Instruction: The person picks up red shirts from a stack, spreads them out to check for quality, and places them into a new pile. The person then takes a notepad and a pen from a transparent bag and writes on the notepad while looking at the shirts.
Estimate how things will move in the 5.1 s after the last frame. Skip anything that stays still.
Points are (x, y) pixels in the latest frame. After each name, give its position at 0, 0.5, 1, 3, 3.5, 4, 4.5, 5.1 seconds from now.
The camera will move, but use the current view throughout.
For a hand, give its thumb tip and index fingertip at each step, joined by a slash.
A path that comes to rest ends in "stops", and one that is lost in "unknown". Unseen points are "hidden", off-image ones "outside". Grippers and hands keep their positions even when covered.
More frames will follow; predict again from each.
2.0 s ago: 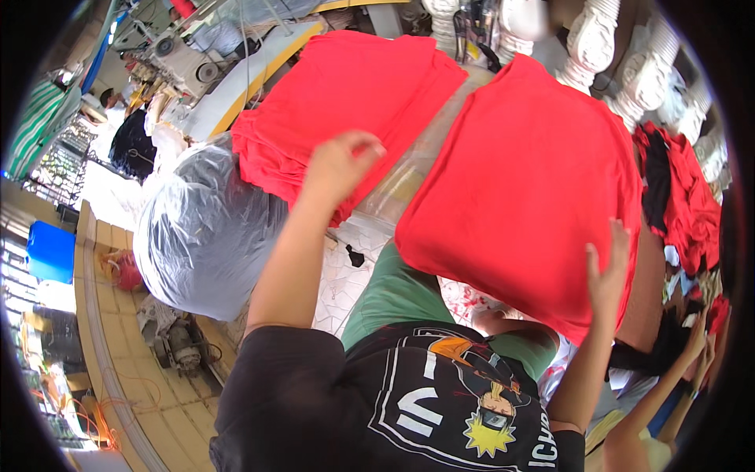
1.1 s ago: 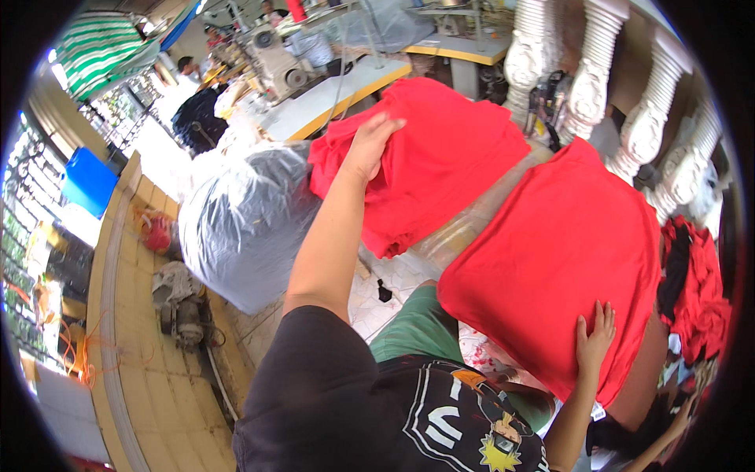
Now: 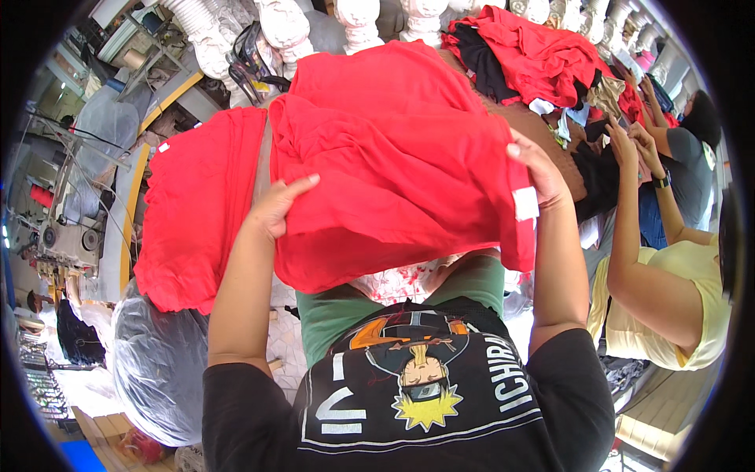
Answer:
red shirt: (395, 183) (377, 184) outside (387, 74) stops
red shirt: (201, 201) (201, 201) (201, 201) (360, 125) (370, 185) (331, 172) (305, 152) (299, 97)
left hand: (299, 169)/(312, 171) (52, 115)/(68, 90) unknown
right hand: (497, 162)/(479, 149) (645, 39)/(616, 19) unknown

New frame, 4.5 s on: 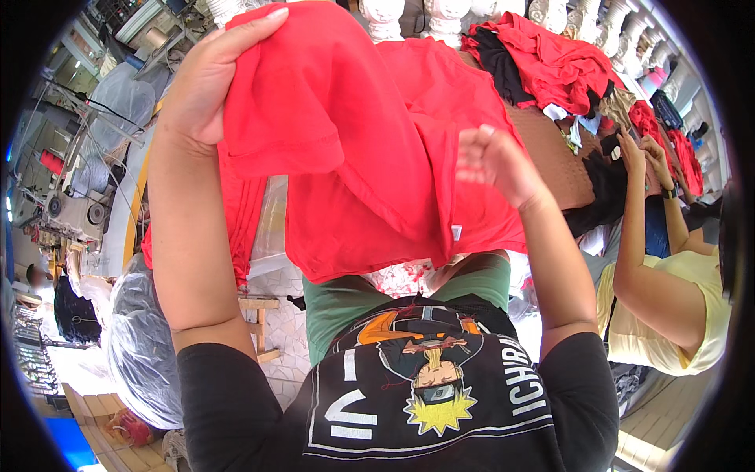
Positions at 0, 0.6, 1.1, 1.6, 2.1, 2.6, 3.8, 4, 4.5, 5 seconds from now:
red shirt: (342, 118) (345, 63) (383, 38) outside (394, 162) (361, 236) stops
red shirt: (239, 218) (239, 218) (239, 218) (239, 218) (239, 218) (192, 204) (416, 108) (411, 138) (415, 154) (451, 46)
right hand: (474, 135)/(455, 138) (538, 105)/(526, 105) (682, 112)/(673, 103) unknown

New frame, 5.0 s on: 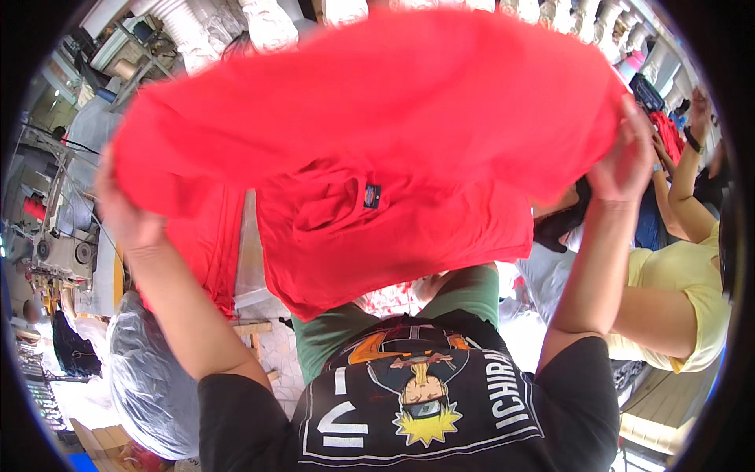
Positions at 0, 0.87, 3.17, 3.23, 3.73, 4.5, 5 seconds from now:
red shirt: (372, 112) (272, 27) (397, 246) stops
red shirt: (206, 254) (206, 254) (386, 148) (386, 149) (382, 144) (399, 121) (404, 78)
left hand: (102, 158)/(120, 130) (68, 69)/(80, 61) (260, 161)/(281, 166) (274, 164)/(290, 167) (279, 133)/(294, 130) (148, 62)/(167, 43) (116, 105)/(143, 81)

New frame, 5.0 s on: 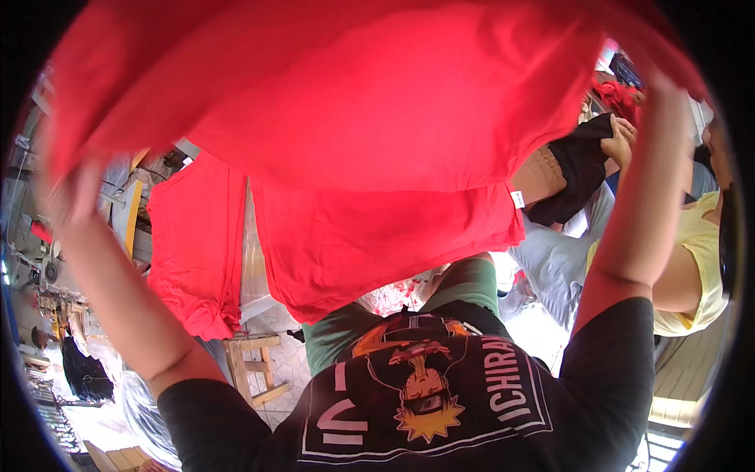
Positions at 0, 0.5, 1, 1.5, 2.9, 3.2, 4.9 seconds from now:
red shirt: (366, 88) (285, 23) (368, 175) (366, 205) (495, 212) stops
red shirt: (198, 236) (198, 236) (198, 236) (198, 236) (317, 162) (366, 184) (376, 128)
left hand: (127, 129)/(149, 108) (90, 48)/(97, 45) (277, 270)/(271, 264) (256, 321)/(249, 313) (114, 87)/(124, 69) (242, 144)/(246, 145) (182, 93)/(184, 69)

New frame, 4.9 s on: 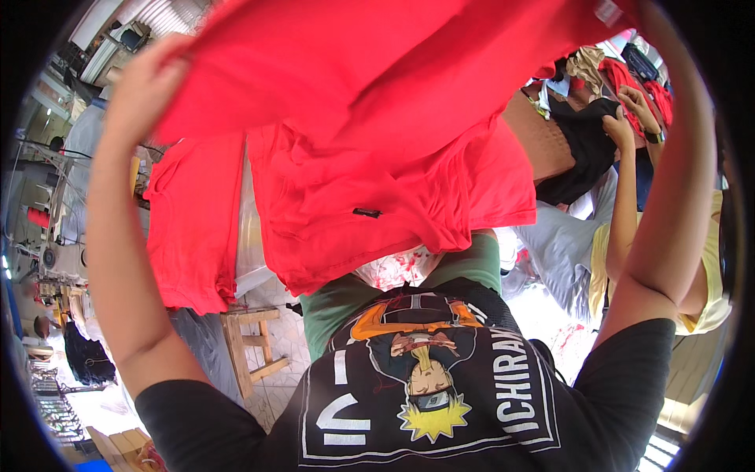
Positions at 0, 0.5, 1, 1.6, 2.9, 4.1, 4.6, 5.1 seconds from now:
red shirt: (377, 94) (336, 108) (221, 17) (361, 219) stops
red shirt: (195, 218) (195, 218) (195, 218) (195, 218) (354, 70) (387, 149) (383, 150) (362, 186)
left hand: (178, 61)/(181, 39) (101, 76)/(110, 60) (60, 137)/(61, 119) (283, 252)/(270, 236) unknown

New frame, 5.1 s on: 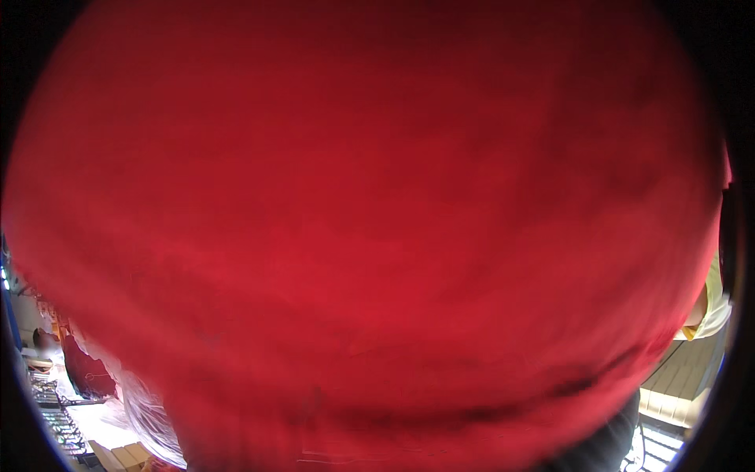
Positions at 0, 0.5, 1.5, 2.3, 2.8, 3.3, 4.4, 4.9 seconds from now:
red shirt: (372, 212) outside (380, 167) stops
red shirt: (198, 233) (198, 233) (198, 222) (201, 212) (207, 195) (331, 43) (385, 159) (368, 78)

